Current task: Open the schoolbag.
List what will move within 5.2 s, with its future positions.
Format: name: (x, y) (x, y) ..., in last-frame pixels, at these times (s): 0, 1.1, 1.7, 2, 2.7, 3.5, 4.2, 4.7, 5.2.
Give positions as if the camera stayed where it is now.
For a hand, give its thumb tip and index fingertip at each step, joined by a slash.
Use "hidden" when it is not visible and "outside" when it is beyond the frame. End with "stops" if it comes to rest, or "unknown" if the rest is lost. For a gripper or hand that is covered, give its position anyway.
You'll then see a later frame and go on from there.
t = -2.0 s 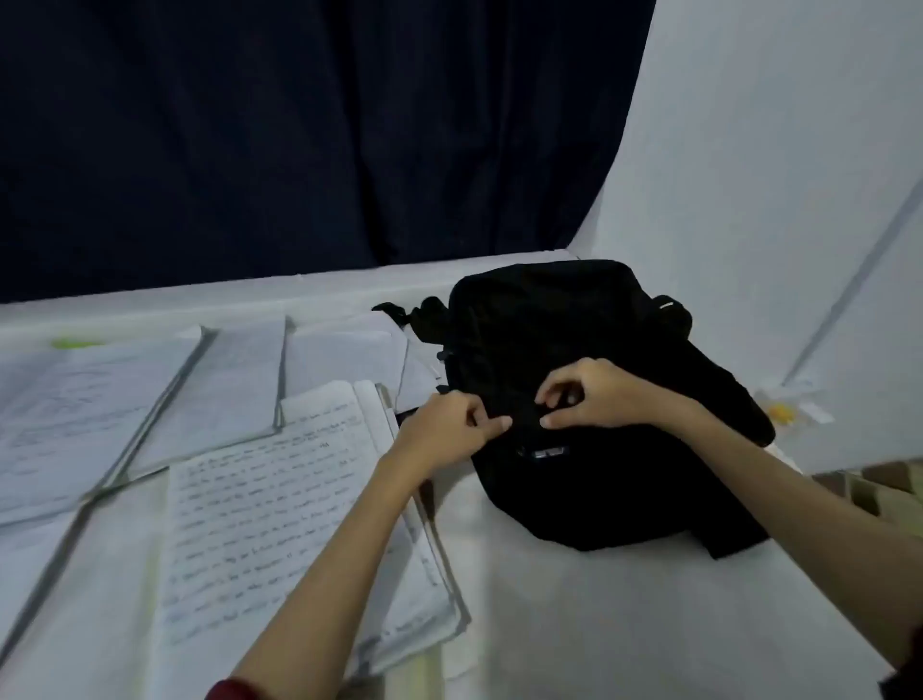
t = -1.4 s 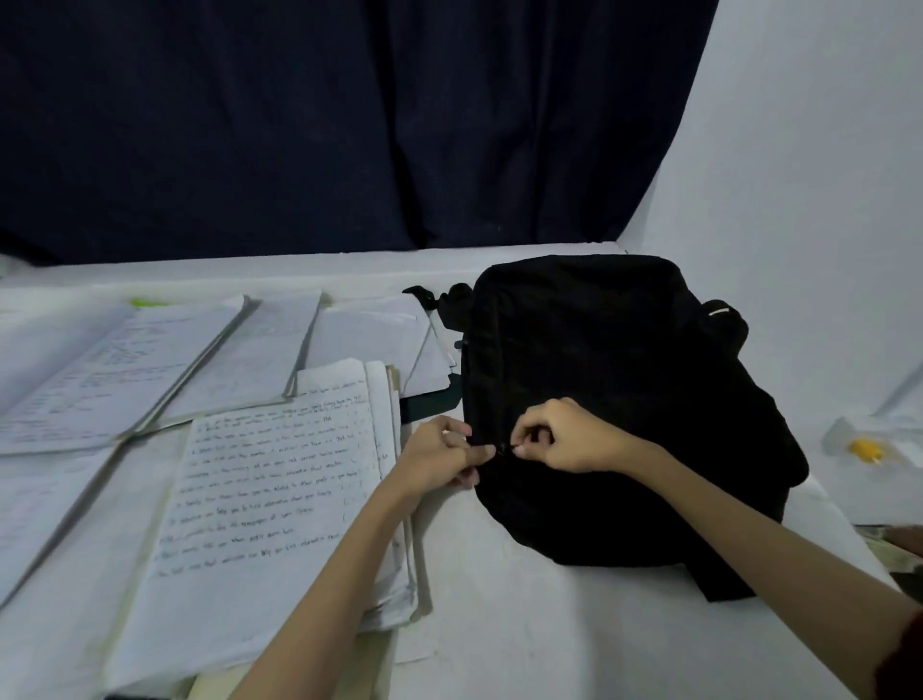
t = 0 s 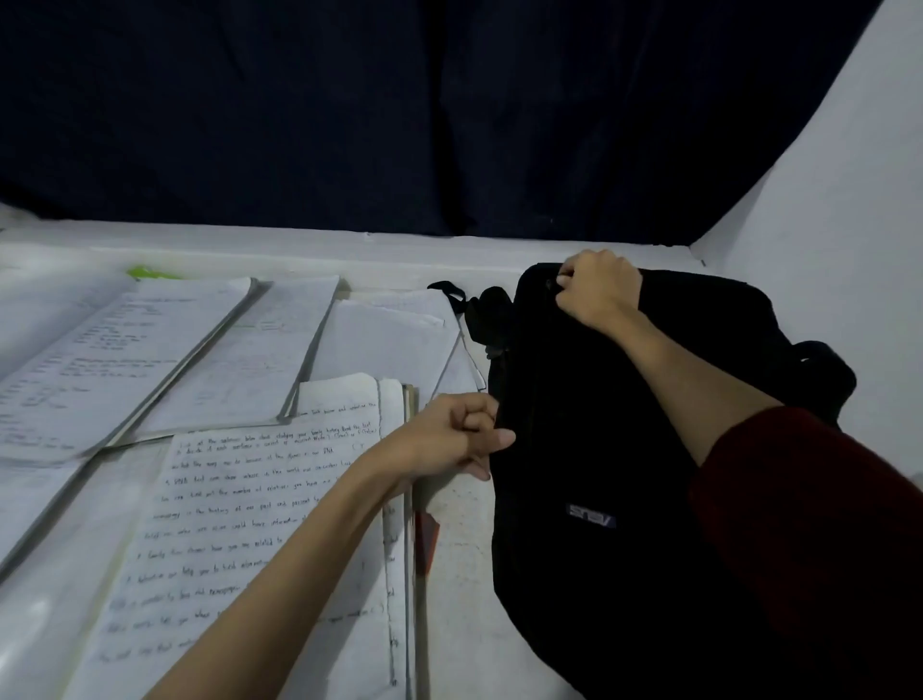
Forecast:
black backpack: (663, 483) (674, 483) (671, 486) (680, 505) (660, 497) (673, 531) (668, 512) (659, 491) (678, 504)
left hand: (510, 436)/(485, 433) (481, 406)/(492, 413) (485, 404)/(502, 405) (494, 396)/(505, 398) (458, 426)/(450, 449) (596, 602)/(604, 584) (821, 391)/(884, 393) (842, 337)/(921, 338) (721, 542)/(702, 514)
right hand: (565, 283)/(565, 277) (531, 372)/(518, 346) (513, 352)/(513, 343) (531, 415)/(532, 409) (591, 680)/outside (893, 665)/(915, 681) (906, 449)/(885, 436) (855, 366)/(833, 360) (739, 417)/(738, 414)

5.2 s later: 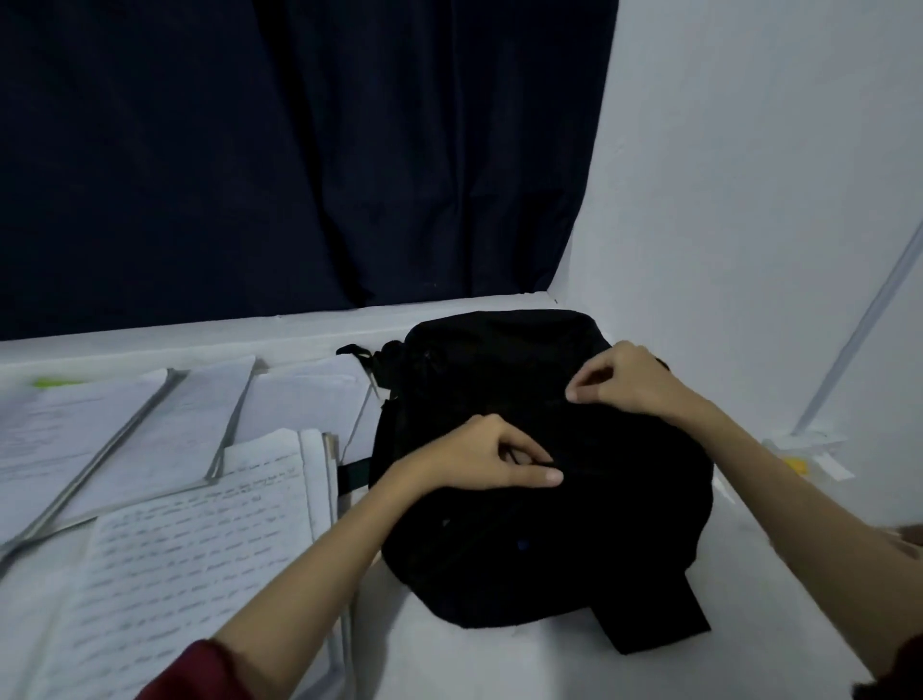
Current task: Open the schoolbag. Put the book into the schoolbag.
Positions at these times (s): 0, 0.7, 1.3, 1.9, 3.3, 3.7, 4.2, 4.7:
black backpack: (541, 469) (328, 398) stops
teal and white school notebook: (65, 440) (65, 440) (90, 464) (204, 443) (244, 331) (243, 329) (236, 264) (354, 345)
left hand: (558, 477)/(552, 467) outside outside outside outside (5, 369)/(11, 360) outside (58, 345)/(81, 316)
right hand: (567, 395)/(566, 393) (88, 469)/(102, 475) outside (89, 451)/(121, 438) (55, 312)/(78, 300) (47, 319)/(90, 316) (88, 272)/(89, 279) (201, 330)/(237, 306)

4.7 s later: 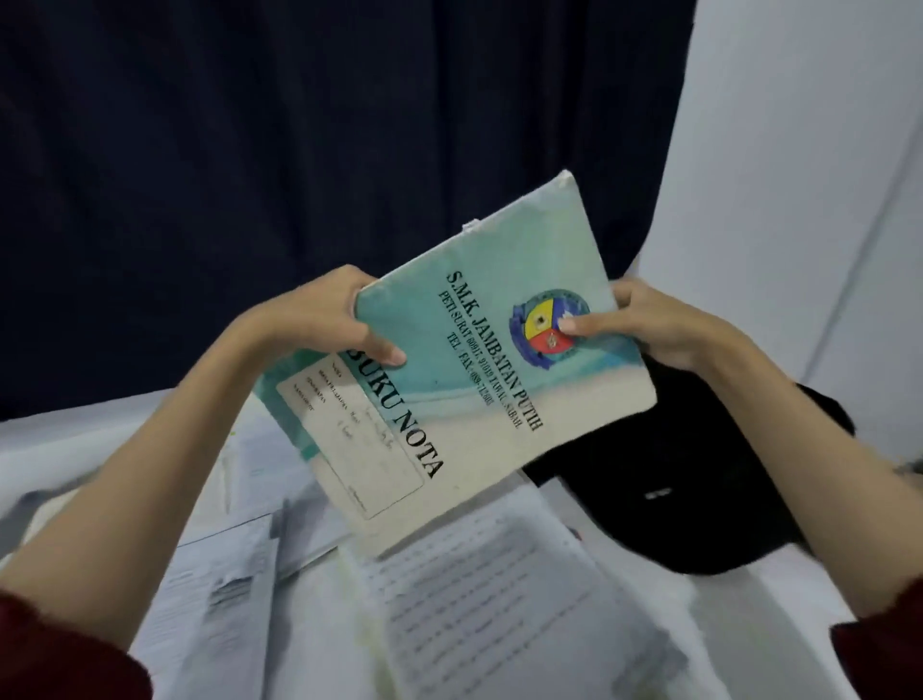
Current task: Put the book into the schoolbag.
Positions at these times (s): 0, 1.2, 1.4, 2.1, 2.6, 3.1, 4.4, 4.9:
black backpack: (692, 469) (745, 486) (618, 458) (788, 428) (807, 377) (785, 371) (289, 527) (289, 527)
teal and white school notebook: (461, 368) (798, 363) (802, 404) (719, 391) (700, 394) (674, 395) hidden hidden
left hand: (401, 366)/(411, 340) (631, 468)/(640, 455) (580, 407)/(589, 399) (699, 288)/(718, 297) (736, 204)/(759, 191) (708, 215)/(734, 203) (655, 431)/(665, 416) outside
right hand: (550, 337)/(544, 319) outside/(858, 336) outside/(833, 341) (772, 394)/(763, 380) (711, 425)/(723, 389) (683, 426)/(672, 404) (704, 371)/(706, 375) (256, 645)/(255, 635)

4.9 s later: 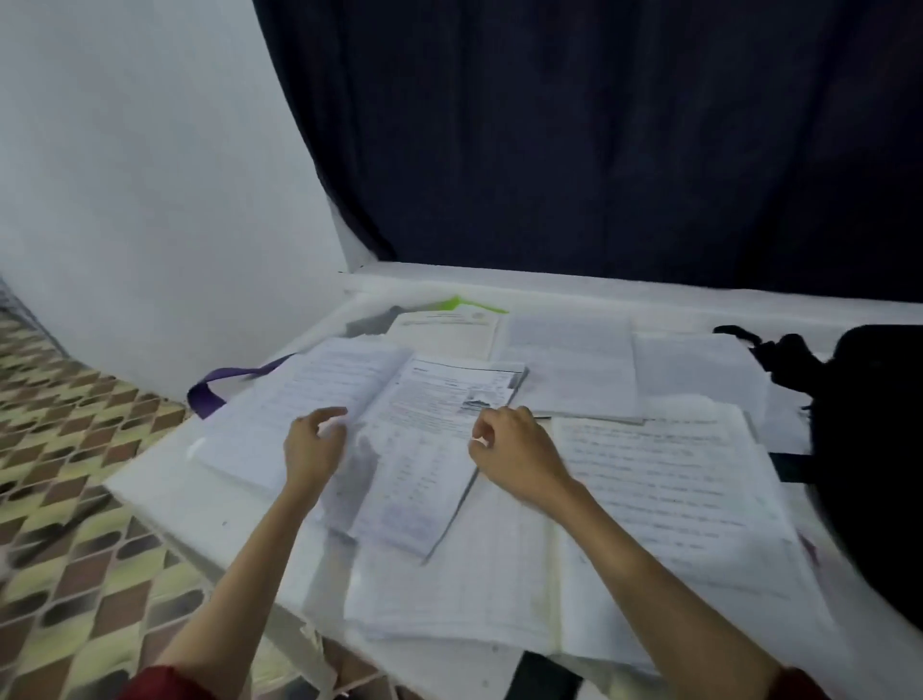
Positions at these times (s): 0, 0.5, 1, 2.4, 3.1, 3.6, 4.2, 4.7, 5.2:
teal and white school notebook: (361, 430) (359, 437) (360, 441) (380, 433) (395, 438) (455, 449) (470, 308) (470, 324) (479, 329)
left hand: (339, 428)/(345, 414) (232, 455)/(219, 465) (246, 409)/(239, 384) (257, 429)/(229, 401) (339, 400)/(375, 383) (371, 419)/(371, 392) (362, 298)/(379, 282) (376, 315)/(399, 302) (396, 330)/(397, 315)
right hand: (473, 435)/(475, 431) (342, 445)/(350, 433) (335, 395)/(340, 410) (343, 429)/(352, 434) (374, 348)/(387, 367) (457, 430)/(483, 437) (457, 312)/(484, 297) (457, 315)/(497, 305) (461, 337)/(493, 321)

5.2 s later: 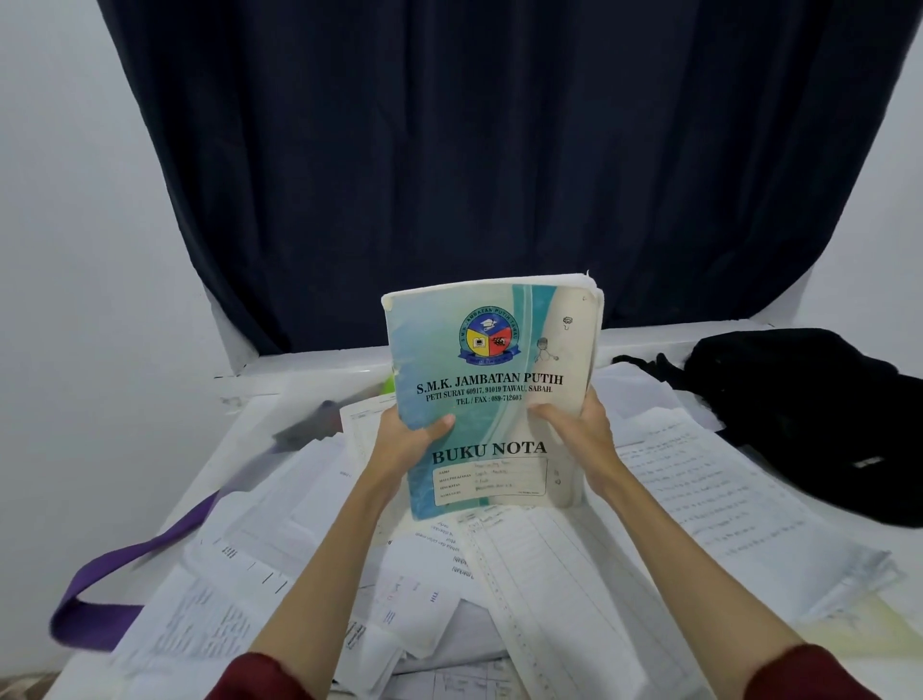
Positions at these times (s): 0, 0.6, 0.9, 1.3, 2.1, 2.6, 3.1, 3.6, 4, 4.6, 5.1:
black backpack: (815, 416) (815, 416) (815, 416) (815, 416) (871, 448) (795, 355) outside outside outside stops
teal and white school notebook: (493, 397) (624, 360) (848, 369) outside outside outside outside outside outside outside (921, 390)
left hand: (457, 415)/(444, 400) (554, 334)/(560, 320) (702, 331)/(725, 320) outside (757, 395)/(760, 380) (752, 320)/(766, 309) (871, 312)/(890, 304) (918, 281)/outside outside outside outside
right hand: (531, 404)/(548, 383) (683, 363)/(682, 328) (831, 391)/(813, 357) outside outside outside outside outside (885, 416)/(903, 409) (876, 422)/(871, 426) (879, 425)/(874, 426)

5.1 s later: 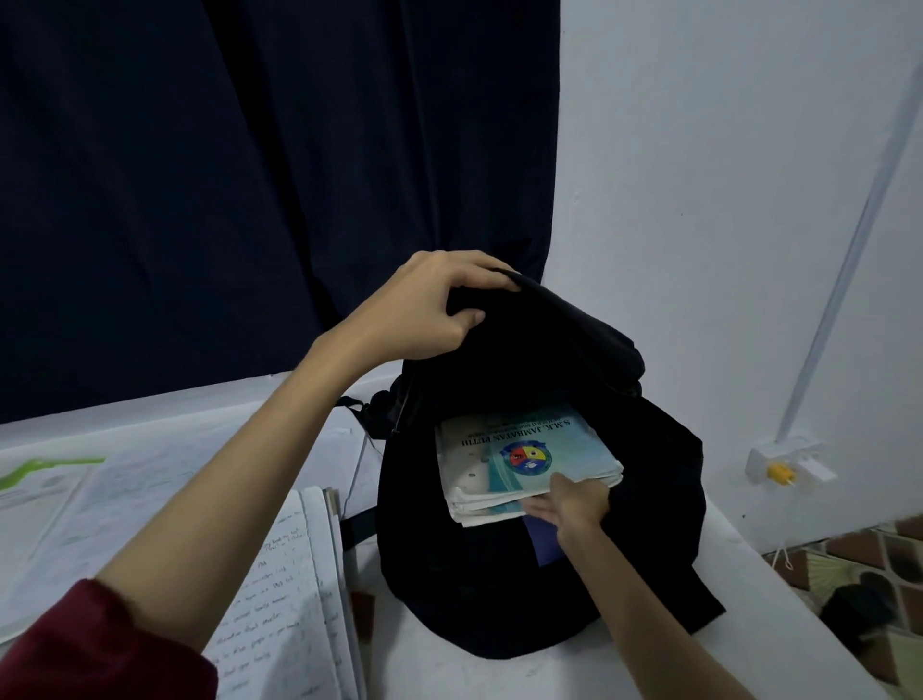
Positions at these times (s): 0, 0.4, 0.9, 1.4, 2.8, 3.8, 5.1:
black backpack: (534, 462) (535, 469) (532, 471) (532, 467) (380, 465) stops
teal and white school notebook: (101, 520) (101, 520) (101, 520) (101, 520) (68, 529) (182, 510) (109, 418)
left hand: (478, 310)/(519, 282) (471, 321)/(514, 295) (465, 328)/(508, 298) (455, 332)/(499, 305) outside (57, 520)/(71, 501) outside
right hand: (555, 483)/(556, 481) (505, 514)/(534, 504) (580, 466)/(608, 472) (626, 437)/(637, 432) (41, 627)/(46, 589) (187, 490)/(192, 471) (71, 431)/(103, 408)

